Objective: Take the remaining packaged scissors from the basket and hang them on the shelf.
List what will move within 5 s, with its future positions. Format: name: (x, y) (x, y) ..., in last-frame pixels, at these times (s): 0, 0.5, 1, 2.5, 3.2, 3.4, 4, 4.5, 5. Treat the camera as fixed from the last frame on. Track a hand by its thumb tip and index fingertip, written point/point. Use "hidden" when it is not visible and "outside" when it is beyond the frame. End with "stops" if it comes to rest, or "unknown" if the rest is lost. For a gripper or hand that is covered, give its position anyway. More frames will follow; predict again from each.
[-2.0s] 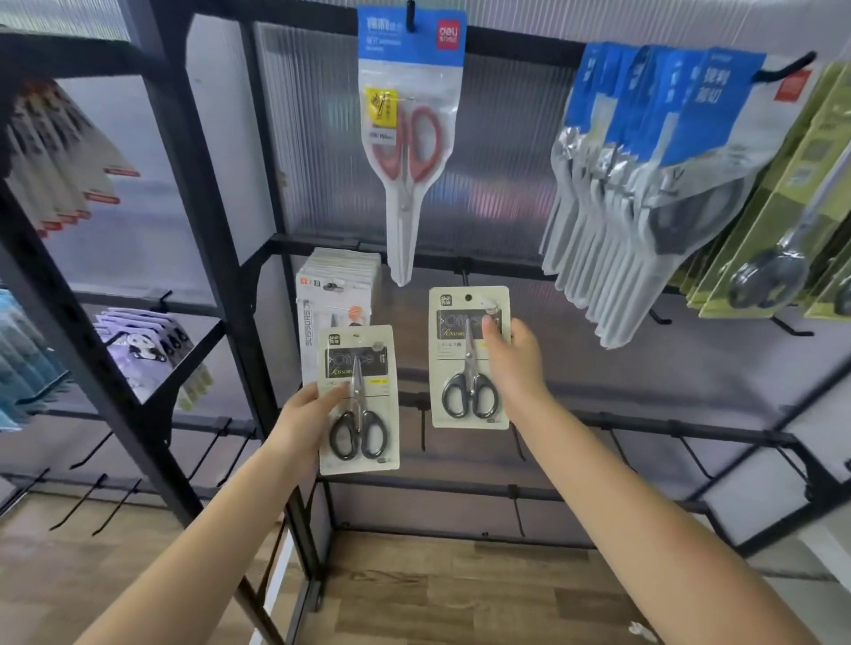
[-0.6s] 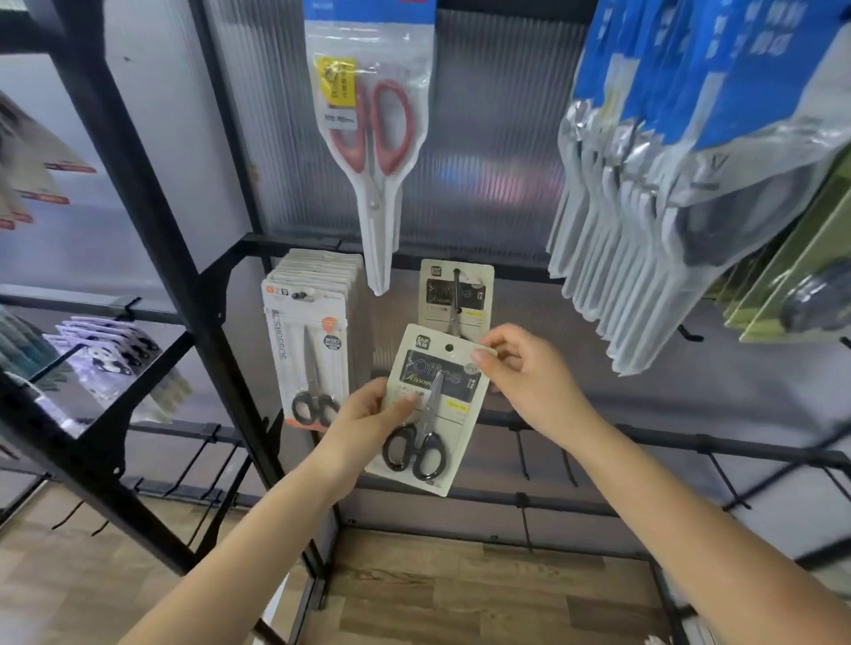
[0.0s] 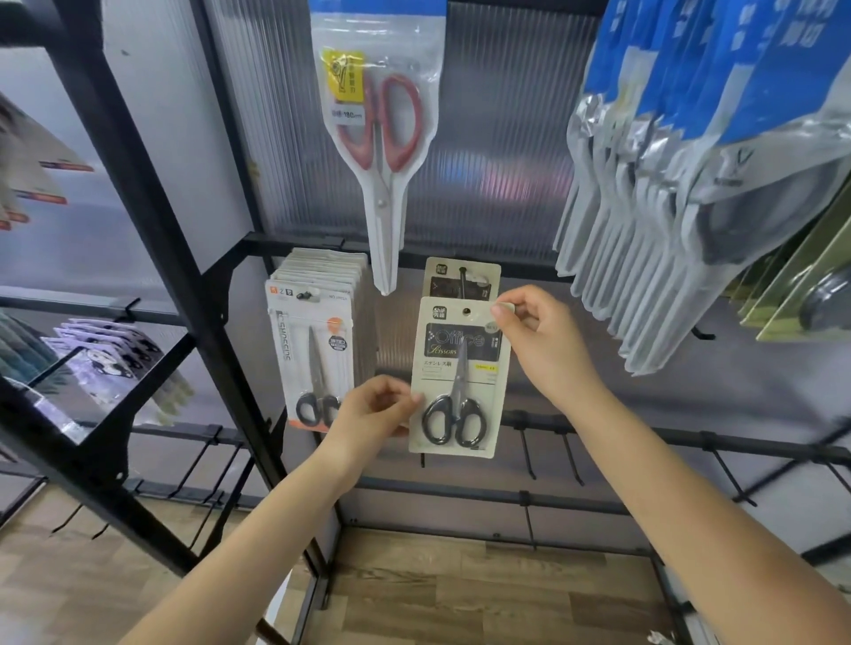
cream card of small black scissors: (459, 378) (461, 363) (455, 324) hidden hidden hidden hidden hidden hidden
left hand: (421, 395)/(415, 400) (423, 372)/(423, 385) (421, 324)/(421, 342) outside outside outside outside outside outside
right hand: (493, 304)/(489, 304) (491, 293)/(486, 296) (489, 273)/(489, 275) outside outside outside outside outside outside

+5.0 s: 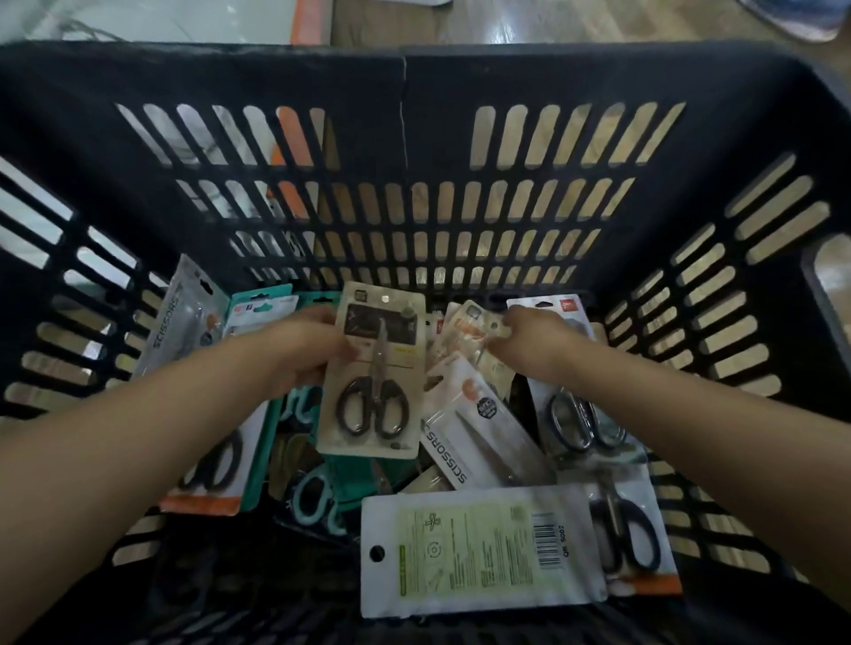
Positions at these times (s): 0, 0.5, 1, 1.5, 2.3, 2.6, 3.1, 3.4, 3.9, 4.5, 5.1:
cream card of small black scissors: (375, 371) (362, 374) (329, 327) (305, 379) (130, 185) hidden hidden hidden hidden hidden hidden
white and orange pack of black scissors: (481, 434) (467, 432) (470, 392) (459, 380) (518, 185) hidden hidden hidden hidden hidden hidden
left hand: (355, 353)/(363, 330) (352, 351)/(344, 341) (323, 296)/(331, 285) (306, 333)/(314, 331) (194, 173)/(206, 177) unknown
right hand: (489, 330)/(500, 320) (456, 393)/(479, 389) (483, 314)/(477, 317) (484, 300)/(477, 296) (495, 173)/(505, 199) unknown

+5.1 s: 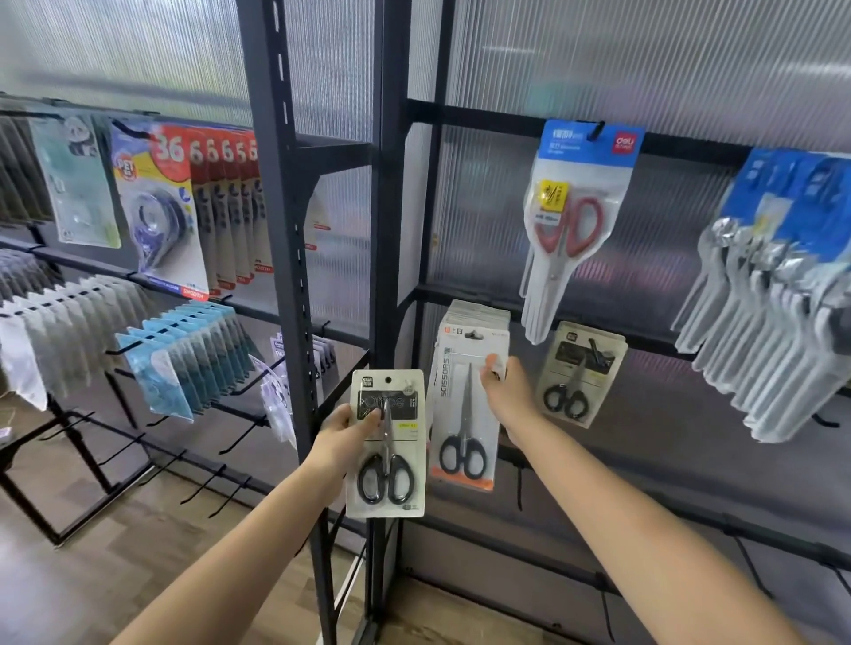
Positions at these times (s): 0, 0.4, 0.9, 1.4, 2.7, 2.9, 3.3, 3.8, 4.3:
cream card of small black scissors: (387, 443) (393, 449) (477, 466) (583, 486) (594, 405) (591, 390) (584, 374) (582, 378) hidden
white and orange pack of black scissors: (467, 406) (465, 396) (463, 388) (463, 388) (463, 388) (463, 388) (463, 388) (463, 388) hidden
left hand: (378, 411)/(380, 416) (386, 418)/(386, 421) (472, 433)/(474, 433) (572, 454)/(571, 453) (555, 408)/(549, 420) (555, 391)/(549, 405) (549, 379)/(540, 386) (645, 499)/(632, 496) outside
right hand: (486, 363)/(487, 360) (482, 363)/(499, 374) (525, 384)/(524, 385) (619, 430)/(619, 435) (624, 356)/(624, 353) (623, 347)/(621, 346) (624, 350)/(621, 339) (738, 526)/(745, 506) outside

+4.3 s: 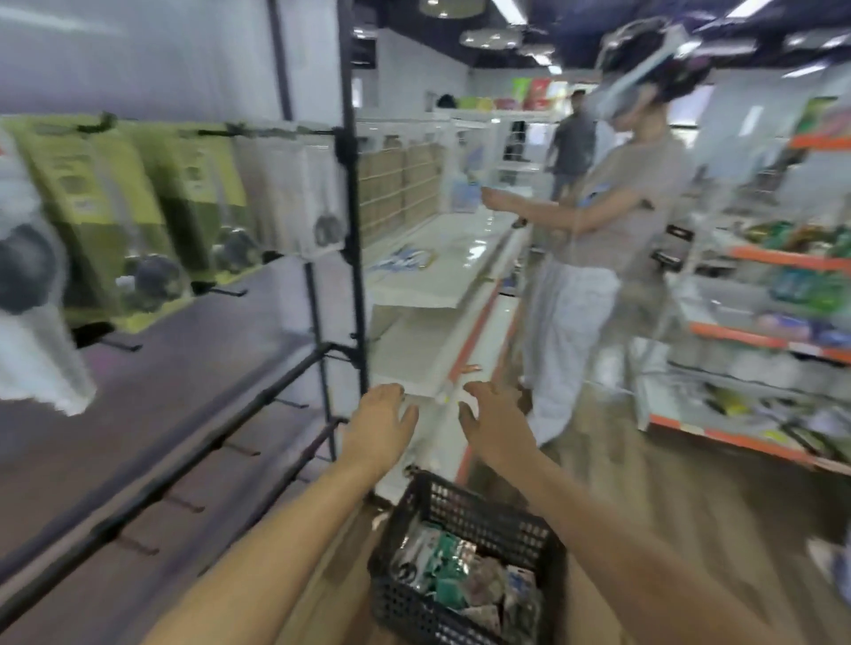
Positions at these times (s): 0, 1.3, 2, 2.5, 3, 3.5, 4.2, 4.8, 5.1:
white and orange pack of black scissors: (418, 553) (418, 553) (418, 553) (418, 553) (423, 567) (421, 570) (437, 558) (439, 571) (439, 546)
beige pack of blue-handled scissors: (487, 582) (487, 582) (487, 582) (486, 594) (472, 593) (474, 595) (477, 566) (471, 605) (478, 583)
left hand: (413, 398)/(397, 386) (415, 558)/(410, 567) (432, 560)/(427, 561) (430, 555)/(414, 544) (434, 562)/(421, 548) (438, 567)/(416, 544) (439, 543)/(440, 539) (442, 555)/(441, 555) (438, 533)/(438, 534)
right hand: (464, 402)/(464, 383) (477, 569)/(479, 568) (481, 585)/(485, 579) (489, 564)/(503, 569) (462, 581)/(472, 563) (463, 584)/(487, 584) (485, 558)/(482, 558) (478, 592)/(473, 588) (488, 573)/(481, 570)

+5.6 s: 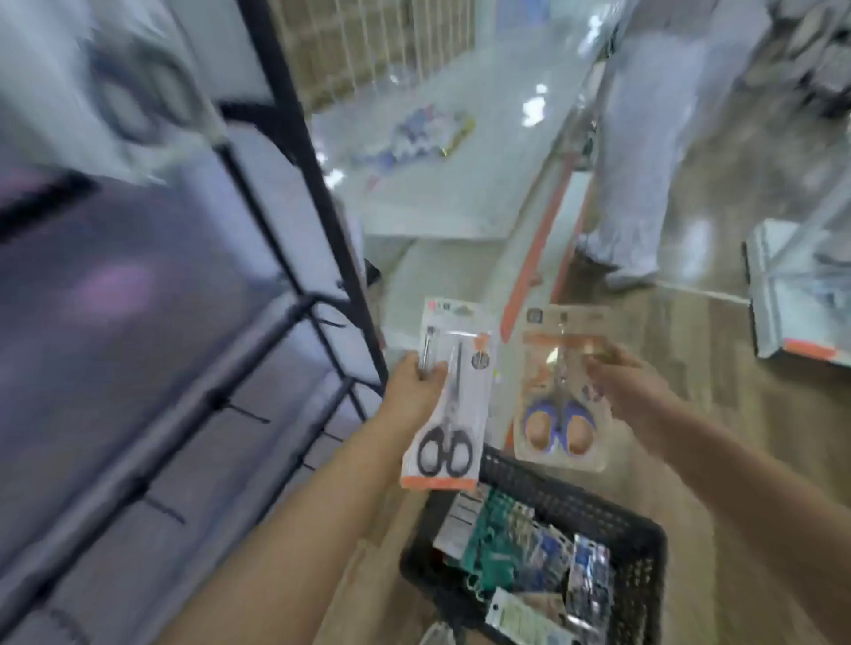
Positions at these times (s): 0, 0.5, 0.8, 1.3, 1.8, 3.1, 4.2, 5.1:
white and orange pack of black scissors: (451, 394) outside outside hidden hidden hidden hidden hidden
beige pack of blue-handled scissors: (562, 387) outside outside hidden hidden hidden outside outside
left hand: (442, 362)/(440, 370) outside outside unknown
right hand: (585, 359)/(575, 355) outside outside unknown

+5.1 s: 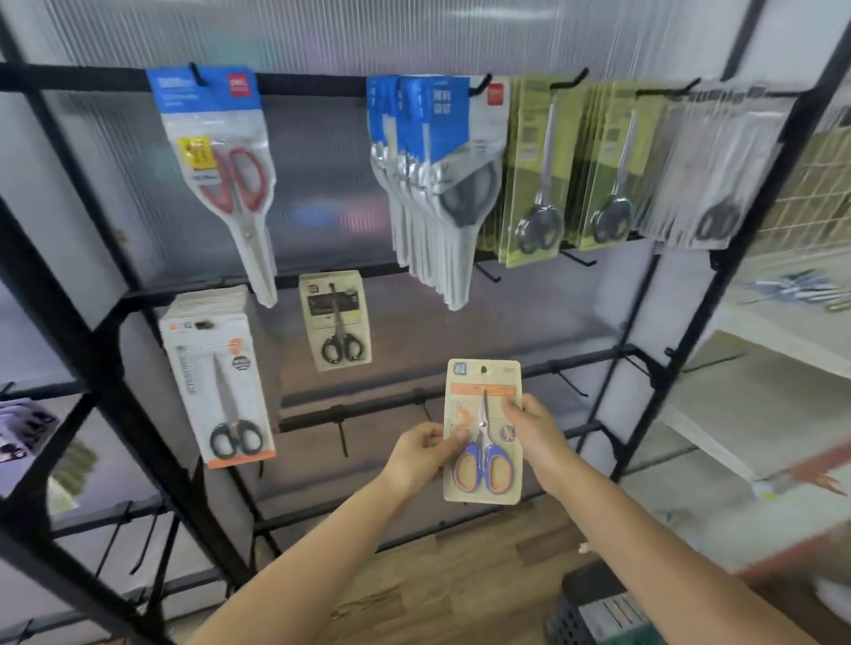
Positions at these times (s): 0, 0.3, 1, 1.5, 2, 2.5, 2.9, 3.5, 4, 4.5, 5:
beige pack of blue-handled scissors: (483, 431) (503, 407) (493, 338) (480, 328) (468, 312) (456, 296) (466, 303) (466, 303) (466, 303) hidden hidden
left hand: (467, 432)/(457, 441) (489, 400)/(489, 410) (490, 338)/(488, 347) (478, 328)/(475, 335) (461, 313)/(456, 322) (448, 302)/(442, 303) (453, 323)/(439, 316) (569, 425)/(553, 404) (747, 577)/(729, 568) (739, 595)/(725, 589) (683, 585)/(672, 585)
right hand: (500, 397)/(493, 403) (528, 349)/(525, 355) (519, 274)/(514, 277) (508, 269)/(502, 272) (500, 270)/(499, 273) (494, 279)/(500, 285) (506, 318)/(500, 284) (623, 474)/(638, 436) outside outside outside

